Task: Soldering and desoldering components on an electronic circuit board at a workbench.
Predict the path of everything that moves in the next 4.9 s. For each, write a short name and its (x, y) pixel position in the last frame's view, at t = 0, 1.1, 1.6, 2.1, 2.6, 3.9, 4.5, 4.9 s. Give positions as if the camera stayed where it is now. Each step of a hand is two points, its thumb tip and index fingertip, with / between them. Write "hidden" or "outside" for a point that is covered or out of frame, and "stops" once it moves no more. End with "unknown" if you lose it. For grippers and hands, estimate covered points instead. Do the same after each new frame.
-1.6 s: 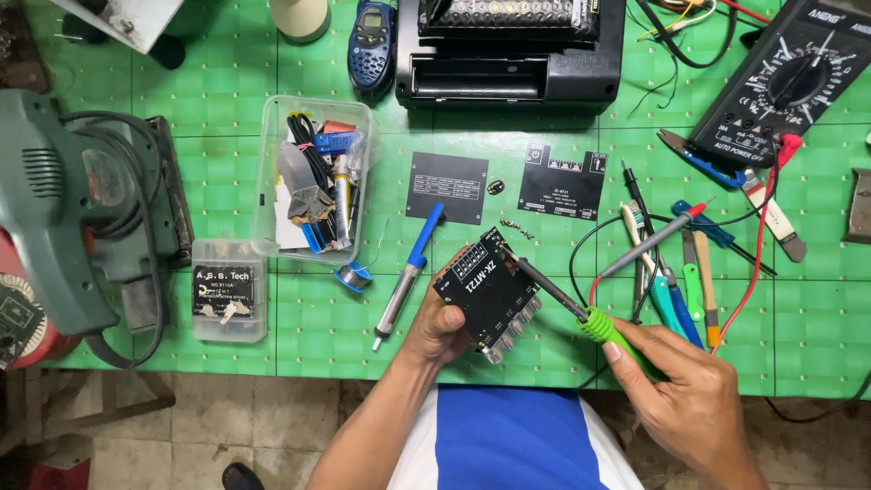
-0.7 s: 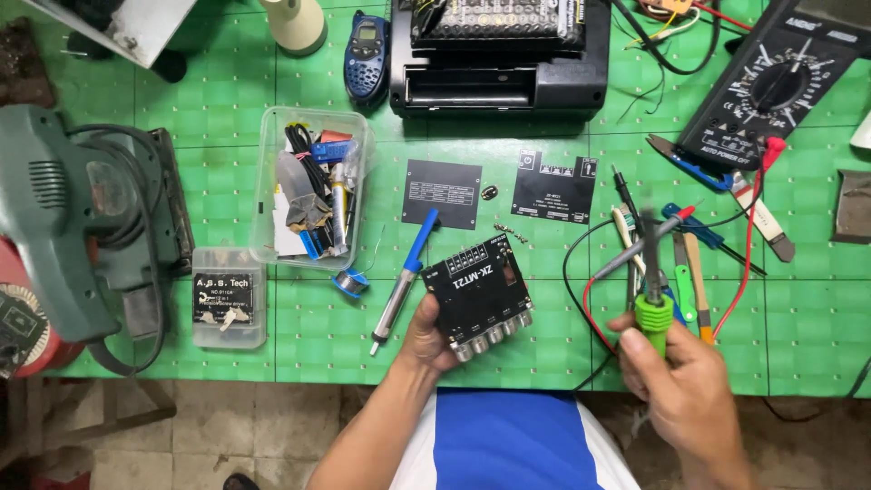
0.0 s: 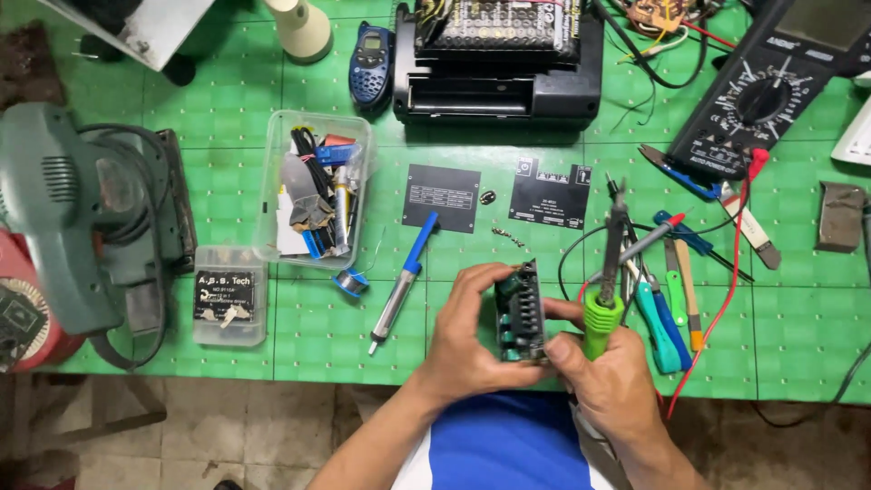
green-handled soldering iron: (603, 310) (631, 287) (624, 288) (627, 288) (630, 290) (629, 295) stops
left hand: (550, 361)/(510, 270) (532, 316)/(513, 263) (534, 301)/(506, 268) (501, 267)/(503, 273) (505, 268)/(506, 274) (532, 276)/(553, 266) (531, 278)/(547, 272) (523, 290)/(507, 252)
right hand: (551, 341)/(541, 309) (587, 305)/(572, 298) (584, 307)/(576, 301) (584, 307)/(576, 299) (588, 309)/(579, 298) (583, 316)/(571, 305) (583, 318)/(569, 306) (589, 314)/(576, 301)

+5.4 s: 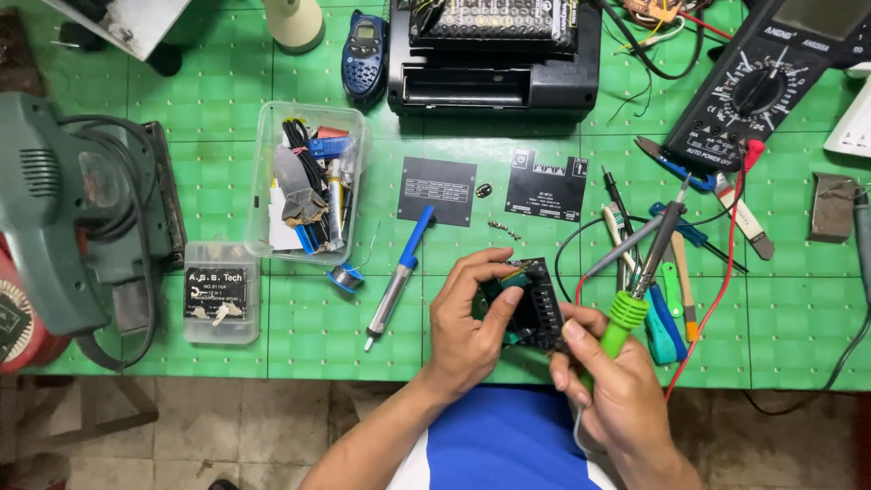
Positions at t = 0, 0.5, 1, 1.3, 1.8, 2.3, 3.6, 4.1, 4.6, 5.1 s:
black ZK-MT21 amplifier circuit board: (525, 305) (480, 299) (471, 291) (468, 293) (473, 296) (475, 296) (475, 299) stops
green-handled soldering iron: (627, 309) (593, 329) (581, 334) (601, 336) (604, 329) (600, 320) (598, 316) (601, 315) (609, 309) (614, 300)
left hand: (513, 287)/(512, 270) (461, 285)/(505, 268) (459, 277)/(496, 259) (439, 289)/(492, 263) (464, 273)/(498, 264) (461, 270)/(501, 265) (461, 271)/(504, 266) (466, 273)/(506, 270) (472, 280)/(511, 277) (475, 281)/(508, 276)
right hand: (571, 329)/(557, 310) (562, 352)/(546, 319) (597, 359)/(598, 328) (616, 358)/(621, 336) (625, 346)/(625, 329) (617, 339)/(616, 321) (615, 334)/(616, 316) (618, 337)/(620, 316) (626, 334)/(632, 313) (631, 324)/(637, 299)

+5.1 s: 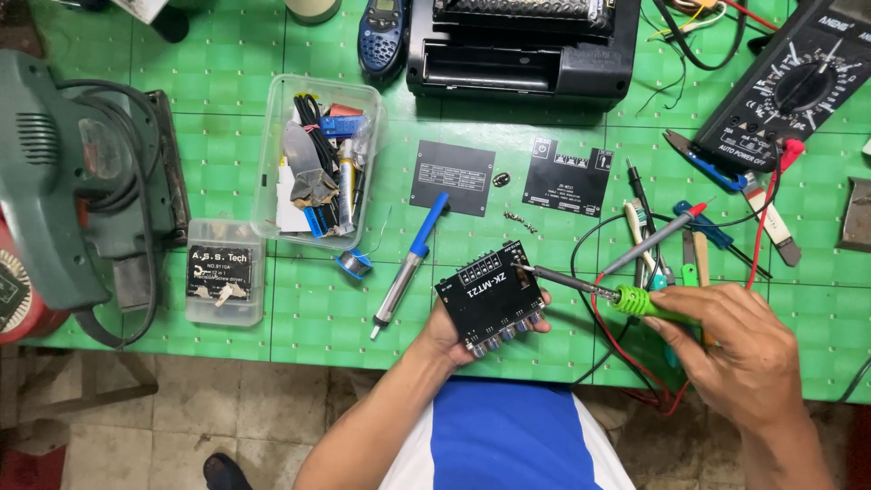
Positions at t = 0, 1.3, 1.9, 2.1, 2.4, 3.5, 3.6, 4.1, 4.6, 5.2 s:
left hand: (489, 274)/(523, 270) (498, 276)/(527, 277) (501, 279)/(531, 276) stops

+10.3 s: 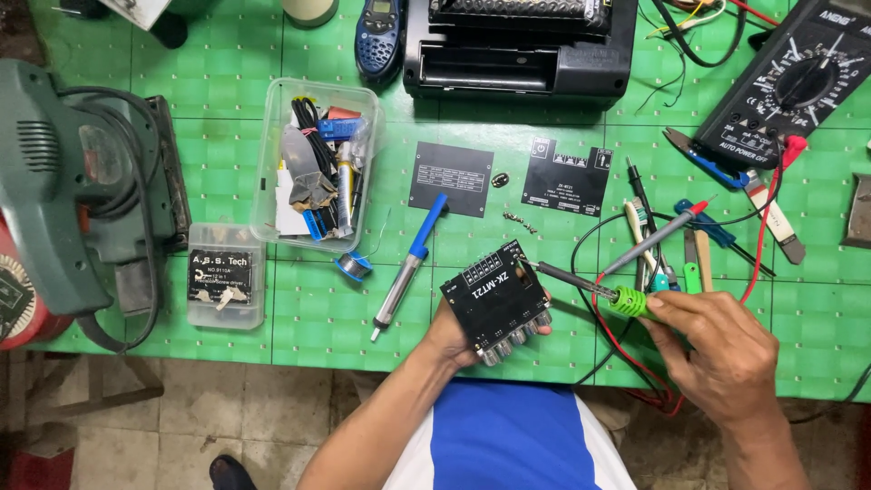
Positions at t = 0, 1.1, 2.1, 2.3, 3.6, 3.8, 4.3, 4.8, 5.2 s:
black ZK-MT21 amplifier circuit board: (497, 302) (495, 304) (553, 305) (558, 303) (562, 299) (562, 300) (559, 305) (547, 302) (528, 312)
green-handled soldering iron: (630, 301) (651, 309) (632, 292) (634, 295) (627, 269) (626, 270) (619, 266) (607, 282) (576, 291)
left hand: (498, 278)/(529, 278) (498, 280)/(528, 275) (553, 316)/(539, 285) (558, 322)/(546, 292) (554, 305)/(549, 285) (552, 305)/(550, 284) (547, 302)/(543, 281) (535, 289)/(533, 269) (519, 283)/(525, 267)
right hand: (642, 315)/(651, 306) (656, 330)/(682, 311) (584, 313)/(585, 303) (587, 313)/(590, 304) (592, 293)/(590, 293) (592, 295)/(591, 293) (588, 293)/(584, 292) (567, 314)/(573, 289) (549, 322)/(553, 290)

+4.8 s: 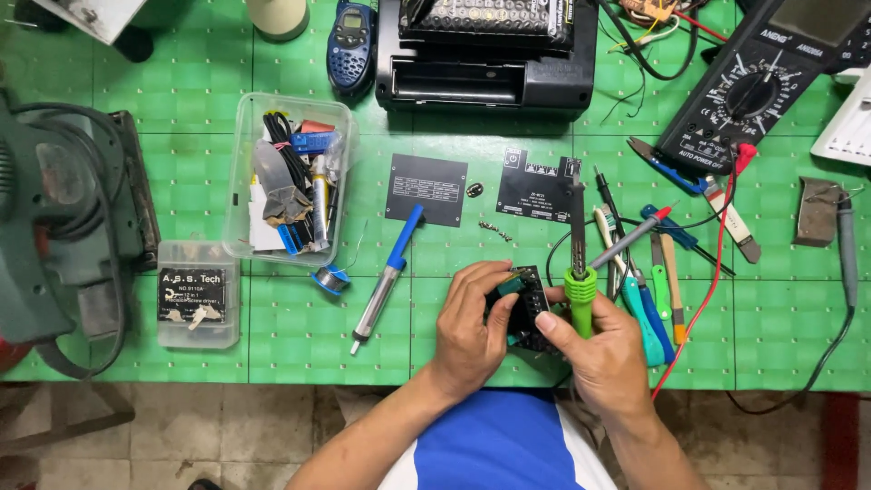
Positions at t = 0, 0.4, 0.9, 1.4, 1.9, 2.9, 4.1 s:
black ZK-MT21 amplifier circuit board: (523, 308) (504, 319) (461, 290) stops
green-handled soldering iron: (580, 286) (551, 295) (568, 322) (555, 332) (558, 331) (575, 328) (558, 331)
left hand: (509, 295)/(508, 276) (494, 291)/(500, 274) (441, 272)/(487, 252) (440, 267)/(483, 248) stops
right hand: (542, 318)/(548, 293) (525, 327)/(528, 295) (583, 344)/(583, 319) (569, 355)/(576, 334) (570, 354)/(583, 332) (587, 350)/(602, 330) (571, 352)/(579, 335)

